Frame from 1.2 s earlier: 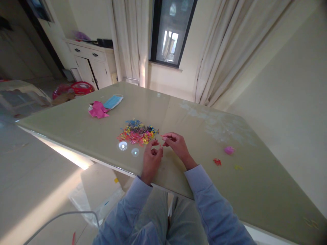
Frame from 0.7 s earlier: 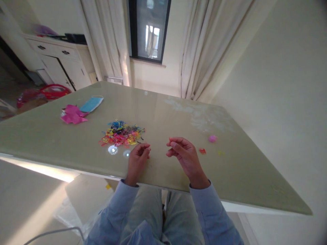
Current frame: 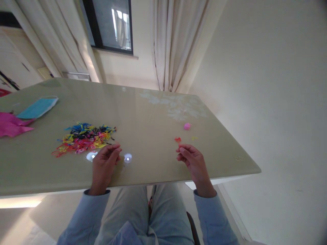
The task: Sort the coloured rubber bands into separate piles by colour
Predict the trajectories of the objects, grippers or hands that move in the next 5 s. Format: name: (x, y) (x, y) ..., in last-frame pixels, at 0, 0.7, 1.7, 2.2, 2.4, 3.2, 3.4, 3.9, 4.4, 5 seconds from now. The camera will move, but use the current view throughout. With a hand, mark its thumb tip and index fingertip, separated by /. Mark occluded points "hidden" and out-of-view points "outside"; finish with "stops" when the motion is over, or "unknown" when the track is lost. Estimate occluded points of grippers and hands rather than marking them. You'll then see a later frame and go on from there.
red rubber band: hidden hidden hidden (120, 142) (141, 142) (180, 140) hidden hidden hidden hidden
left hand: (121, 148)/(119, 146) (121, 148)/(119, 146) (116, 143)/(115, 147) (119, 141)/(119, 145) (139, 144)/(138, 149) (179, 142)/(178, 143) (178, 143)/(176, 141) (129, 154)/(131, 153) (117, 151)/(121, 152) (112, 148)/(116, 150)
right hand: (181, 148)/(180, 147) (184, 142)/(182, 140) (181, 147)/(179, 152) (180, 147)/(179, 153) (181, 147)/(180, 153) (188, 140)/(184, 147) (190, 139)/(185, 146) (183, 143)/(182, 149) (121, 139)/(120, 137) (107, 136)/(105, 137)

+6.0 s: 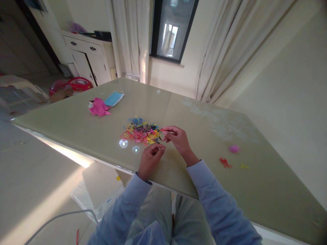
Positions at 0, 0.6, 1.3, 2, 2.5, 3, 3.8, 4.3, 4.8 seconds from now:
red rubber band: (161, 130) (227, 157) (237, 164) hidden hidden hidden hidden hidden hidden
left hand: (165, 148)/(164, 150) (163, 148)/(161, 147) (164, 148)/(160, 147) (164, 147)/(160, 147) (152, 143)/(150, 143) (141, 138)/(142, 135) (143, 139)/(142, 138) stops
right hand: (163, 132)/(163, 130) (233, 159)/(231, 158) (241, 164)/(238, 164) (234, 171)/(229, 167) (239, 171)/(229, 171) (237, 171)/(225, 170) (234, 172)/(225, 171) stops

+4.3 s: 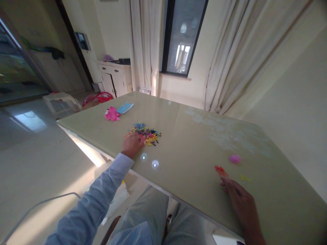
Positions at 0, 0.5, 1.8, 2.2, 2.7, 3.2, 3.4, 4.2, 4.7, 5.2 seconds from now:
red rubber band: hidden hidden hidden hidden (145, 134) (174, 149) (195, 159) (220, 169) hidden hidden
left hand: (144, 139)/(141, 143) (143, 140)/(141, 143) (137, 133)/(138, 133) (141, 136)/(141, 135) (144, 135)/(144, 135) (172, 147)/(170, 145) (194, 158)/(189, 156) (220, 166)/(219, 168) (183, 163)/(185, 164) (176, 166)/(178, 166)
right hand: (226, 180)/(221, 180) (225, 180)/(221, 180) (224, 180)/(221, 180) (224, 181)/(222, 182) (224, 181)/(221, 181) (223, 180)/(219, 180) (224, 179)/(219, 180) (243, 179)/(233, 179) (237, 178)/(230, 179) (206, 167)/(202, 167)

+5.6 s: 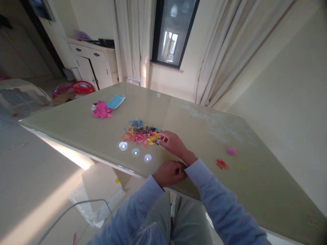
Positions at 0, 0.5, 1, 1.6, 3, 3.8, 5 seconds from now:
red rubber band: hidden (155, 134) (174, 136) (230, 167) hidden hidden hidden
left hand: (186, 175)/(187, 175) (183, 172)/(182, 174) (184, 166)/(187, 168) (185, 165)/(183, 165) (170, 157)/(168, 156) (141, 141)/(139, 144) (223, 157)/(216, 154)
right hand: (160, 141)/(156, 136) (157, 135)/(155, 137) (176, 138)/(175, 137) (233, 173)/(231, 170) (231, 174)/(226, 171) stops

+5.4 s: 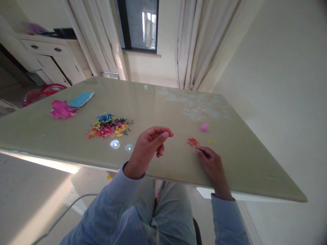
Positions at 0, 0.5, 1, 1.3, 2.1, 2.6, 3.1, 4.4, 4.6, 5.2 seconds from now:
red rubber band: (170, 133) (190, 140) (193, 140) hidden hidden hidden hidden hidden hidden hidden
red rubber band: hidden hidden hidden hidden hidden hidden (134, 121) (134, 117) (142, 119) (169, 127)
left hand: (170, 133)/(169, 131) (191, 142)/(190, 136) (192, 141)/(194, 136) (186, 141)/(188, 137) (153, 146)/(156, 145) (153, 147)/(157, 146) (154, 146)/(158, 147) (153, 144)/(157, 145) (152, 143)/(156, 144) (153, 141)/(154, 142)
right hand: (198, 150)/(195, 149) (199, 150)/(196, 148) (199, 150)/(196, 148) (200, 149)/(196, 148) (179, 146)/(178, 145) (137, 124)/(135, 122) (135, 121)/(134, 123) (134, 117)/(135, 118) (141, 122)/(142, 119) (167, 130)/(170, 129)

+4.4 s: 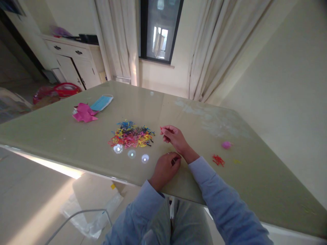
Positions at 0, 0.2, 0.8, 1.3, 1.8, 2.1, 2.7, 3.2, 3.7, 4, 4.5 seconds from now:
red rubber band: (161, 129) (177, 133) (209, 147) (219, 151) (225, 159) (222, 159) hidden hidden hidden hidden hidden
left hand: (179, 160)/(182, 160) (178, 159)/(180, 159) (180, 156)/(179, 156) (180, 157)/(178, 157) (179, 159)/(178, 159) (179, 159)/(178, 159) (165, 153)/(164, 152) (126, 143)/(125, 140) (126, 143)/(127, 142) (123, 139)/(124, 140) (124, 144)/(125, 143)
right hand: (162, 129)/(161, 130) (178, 137)/(175, 133) (210, 151)/(209, 148) (220, 157)/(218, 153) (227, 159)/(226, 158) (223, 161)/(221, 159) (228, 166)/(225, 164) (225, 168)/(222, 165) stops

